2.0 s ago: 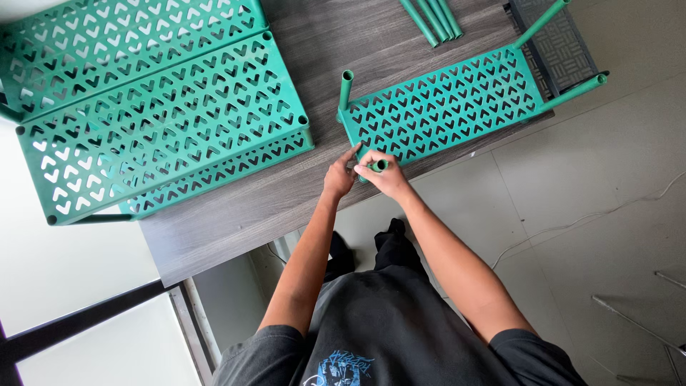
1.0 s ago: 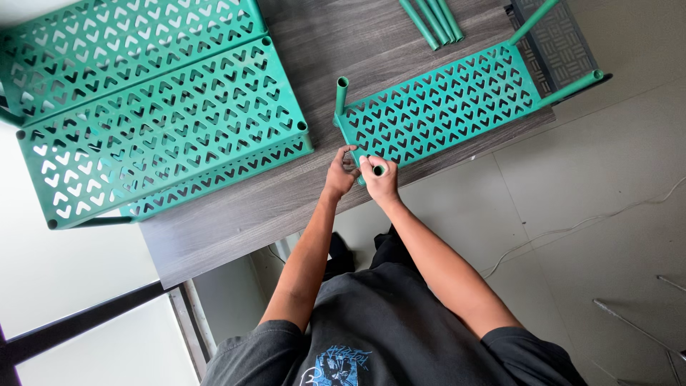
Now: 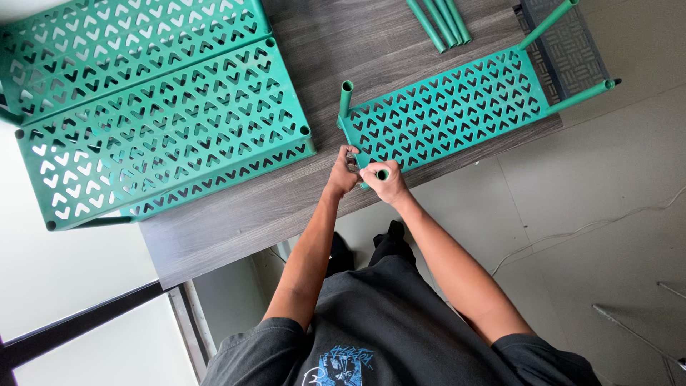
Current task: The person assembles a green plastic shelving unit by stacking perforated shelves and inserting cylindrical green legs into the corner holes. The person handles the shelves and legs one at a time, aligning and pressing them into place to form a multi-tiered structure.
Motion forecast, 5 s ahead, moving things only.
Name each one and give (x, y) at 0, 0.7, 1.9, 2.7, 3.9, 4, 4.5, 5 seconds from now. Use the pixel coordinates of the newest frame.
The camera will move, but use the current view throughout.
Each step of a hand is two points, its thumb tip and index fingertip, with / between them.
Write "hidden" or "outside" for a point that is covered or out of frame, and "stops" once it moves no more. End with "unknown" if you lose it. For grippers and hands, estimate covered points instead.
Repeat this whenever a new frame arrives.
green perforated shelf with corner legs: (445, 110) (449, 120) (432, 135) (418, 139) (429, 149) (426, 151) (420, 155) (420, 155)
green cylindrical leg: (378, 177) (375, 179) (330, 218) stops
left hand: (366, 176)/(357, 152) (366, 172)/(357, 151) (364, 184)/(358, 187) (362, 185)/(358, 191) (393, 148)/(373, 128) (392, 150)/(371, 130) (371, 146)/(351, 126) (233, 189)/(232, 184)
right hand: (363, 172)/(370, 183) (358, 165)/(369, 178) (471, 149)/(463, 155) (478, 149)/(470, 156) (430, 153)/(435, 125) (426, 151)/(431, 122) (413, 148)/(416, 126) (312, 168)/(305, 150)

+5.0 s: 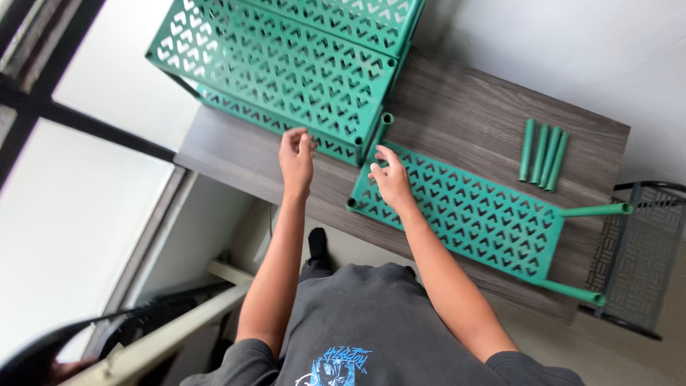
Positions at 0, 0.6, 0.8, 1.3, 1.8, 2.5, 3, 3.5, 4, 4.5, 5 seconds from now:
green two-tier shelf section: (277, 80) (277, 80) (277, 80) (301, 78) (300, 68) (311, 56) (493, 118) (577, 163) (575, 173) (578, 178) (573, 185)
left hand: (305, 134)/(306, 130) (304, 135)/(306, 133) (293, 145)/(282, 144) (300, 139)/(300, 138) (303, 134)/(309, 126) (316, 122)/(317, 110) (435, 163)/(439, 152) (422, 176)/(426, 170) (426, 189)/(426, 174) (430, 194)/(432, 178) (431, 200)/(432, 181)
right hand: (373, 165)/(377, 147) (376, 162)/(378, 159) (380, 166)/(380, 165) (392, 167)/(387, 162) (416, 164)/(413, 152) (435, 183)/(440, 167) (508, 209)/(505, 190) (567, 245)/(559, 222) (570, 245)/(563, 222) (573, 246)/(565, 226) (571, 251)/(566, 231)

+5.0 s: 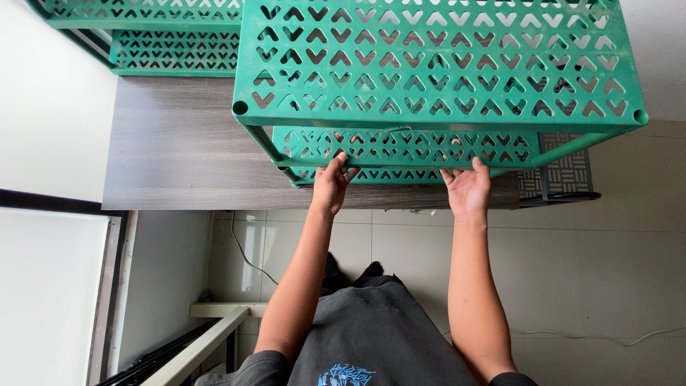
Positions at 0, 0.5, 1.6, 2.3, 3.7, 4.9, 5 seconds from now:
green two-tier shelf section: (429, 88) (431, 90) (349, 90) (336, 90) (309, 102) stops
left hand: (342, 157)/(339, 139) (343, 161)/(342, 144) (367, 158)/(363, 145) (360, 158)/(354, 140) (414, 159)/(409, 157) (418, 162)/(415, 159) (418, 164)/(412, 160)
right hand: (478, 159)/(470, 142) (476, 160)/(468, 144) (436, 154)/(426, 143) (449, 177)/(445, 171) (462, 165)/(449, 149) (451, 162)/(458, 151) (452, 161)/(459, 152)

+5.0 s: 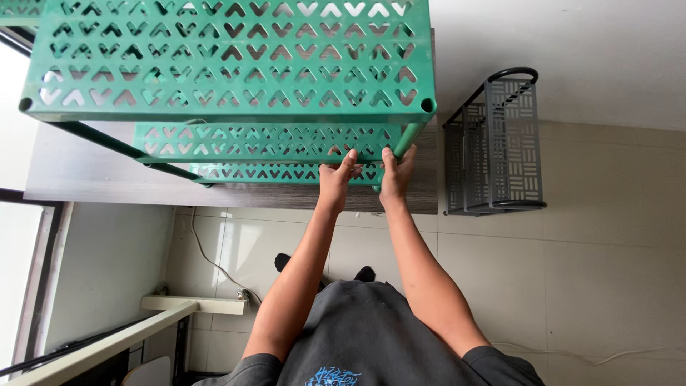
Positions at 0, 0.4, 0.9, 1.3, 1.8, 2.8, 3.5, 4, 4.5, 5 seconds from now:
green cylindrical leg: (177, 172) (177, 172) (177, 172) (177, 172) (177, 172) (224, 139) (224, 141) (228, 142) (240, 146) (224, 142)
green two-tier shelf section: (242, 84) (261, 82) (323, 76) (374, 68) (357, 79) (369, 70) (364, 79) (366, 88) (370, 87) (365, 84)
left hand: (352, 153)/(350, 149) (292, 173)/(298, 167) (157, 148)/(131, 136) (201, 135)/(204, 128) (193, 147)/(200, 124) (243, 152)/(245, 138) (238, 152)/(241, 137) (239, 148)/(240, 133) (228, 117)/(237, 115) (242, 100)/(244, 101)
right hand: (387, 150)/(396, 142) (396, 144)/(418, 134) (409, 141)/(455, 151) (328, 174)/(336, 169) (241, 148)/(237, 144) (276, 133)/(281, 125) (277, 135)/(285, 128) (275, 136)/(282, 129) (264, 136)/(255, 127) (265, 136)/(247, 130)

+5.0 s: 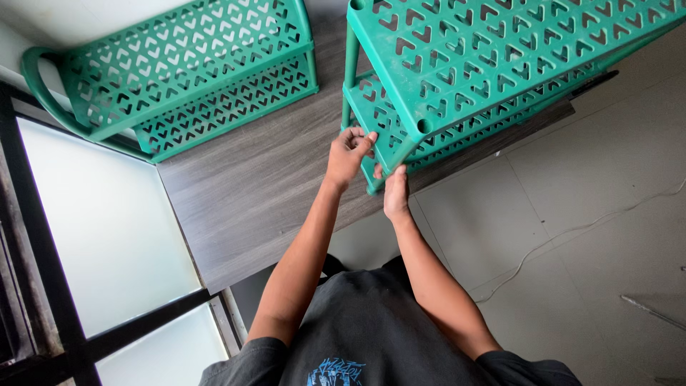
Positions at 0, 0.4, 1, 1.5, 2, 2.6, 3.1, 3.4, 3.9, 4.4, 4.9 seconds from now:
green perforated shelf with corner legs: (450, 127) (448, 138) (437, 130) (442, 157) (442, 157) (442, 157) (442, 193) (443, 189) (455, 175) (464, 147) (453, 129)
green cylindrical leg: (378, 182) (381, 189) (360, 183) (375, 202) (375, 202) (375, 202) (375, 202) (375, 202) (375, 202) hidden hidden
green two-tier shelf section: (498, 64) (456, 58) (451, 60) (472, 75) (416, 66) (381, 104) (365, 119) (374, 135) (408, 106) (457, 62) (443, 57)
left hand: (375, 136)/(369, 136) (368, 133)/(363, 138) (348, 132)/(351, 131) (342, 139)/(347, 137) (386, 184)/(390, 182) (479, 142)/(456, 137) (472, 165)/(456, 158) (464, 173)/(447, 166) (453, 171)/(436, 161) (444, 143)/(434, 135) (454, 190)/(419, 155)
right hand: (409, 160)/(382, 162) (402, 150)/(388, 158) (380, 151)/(361, 155) (388, 162)/(372, 158) (517, 154)/(510, 151) (579, 131)/(567, 121) (530, 128)/(520, 118) (521, 142)/(513, 130) (523, 169)/(518, 146) (519, 162)/(526, 146) (482, 153)/(469, 144)

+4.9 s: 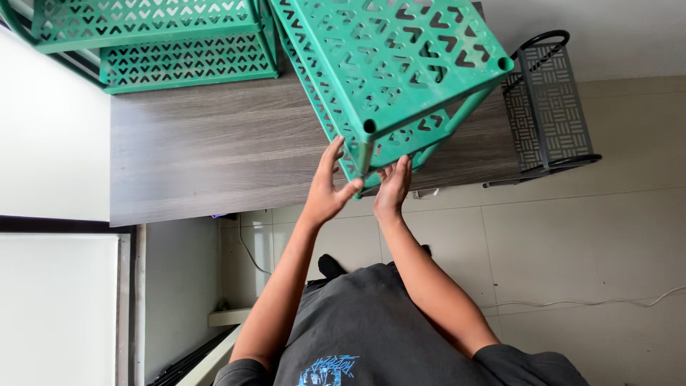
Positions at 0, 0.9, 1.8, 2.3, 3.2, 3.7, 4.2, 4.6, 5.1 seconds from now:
green perforated shelf with corner legs: (364, 118) (316, 125) (301, 141) (317, 129) (316, 119) (313, 112) (300, 131) (305, 147) (310, 151)
green two-tier shelf section: (386, 59) (307, 85) (278, 87) (289, 80) (264, 82) (261, 75) (274, 50) (299, 66) (278, 77)
left hand: (360, 179)/(337, 138) (273, 154)/(258, 134) (307, 154)/(302, 154) (299, 160)/(296, 160) (317, 146)/(309, 141) (300, 155)/(288, 152) (256, 160)/(250, 149) (241, 157)/(236, 148) (298, 140)/(297, 141)
right hand: (404, 159)/(398, 149) (392, 158)/(378, 155) (347, 146)/(338, 159) (340, 159)/(326, 172) (346, 71)/(335, 69) (329, 51)/(320, 40) (337, 82)/(334, 64) (350, 122)/(351, 113) (357, 147)/(350, 144)

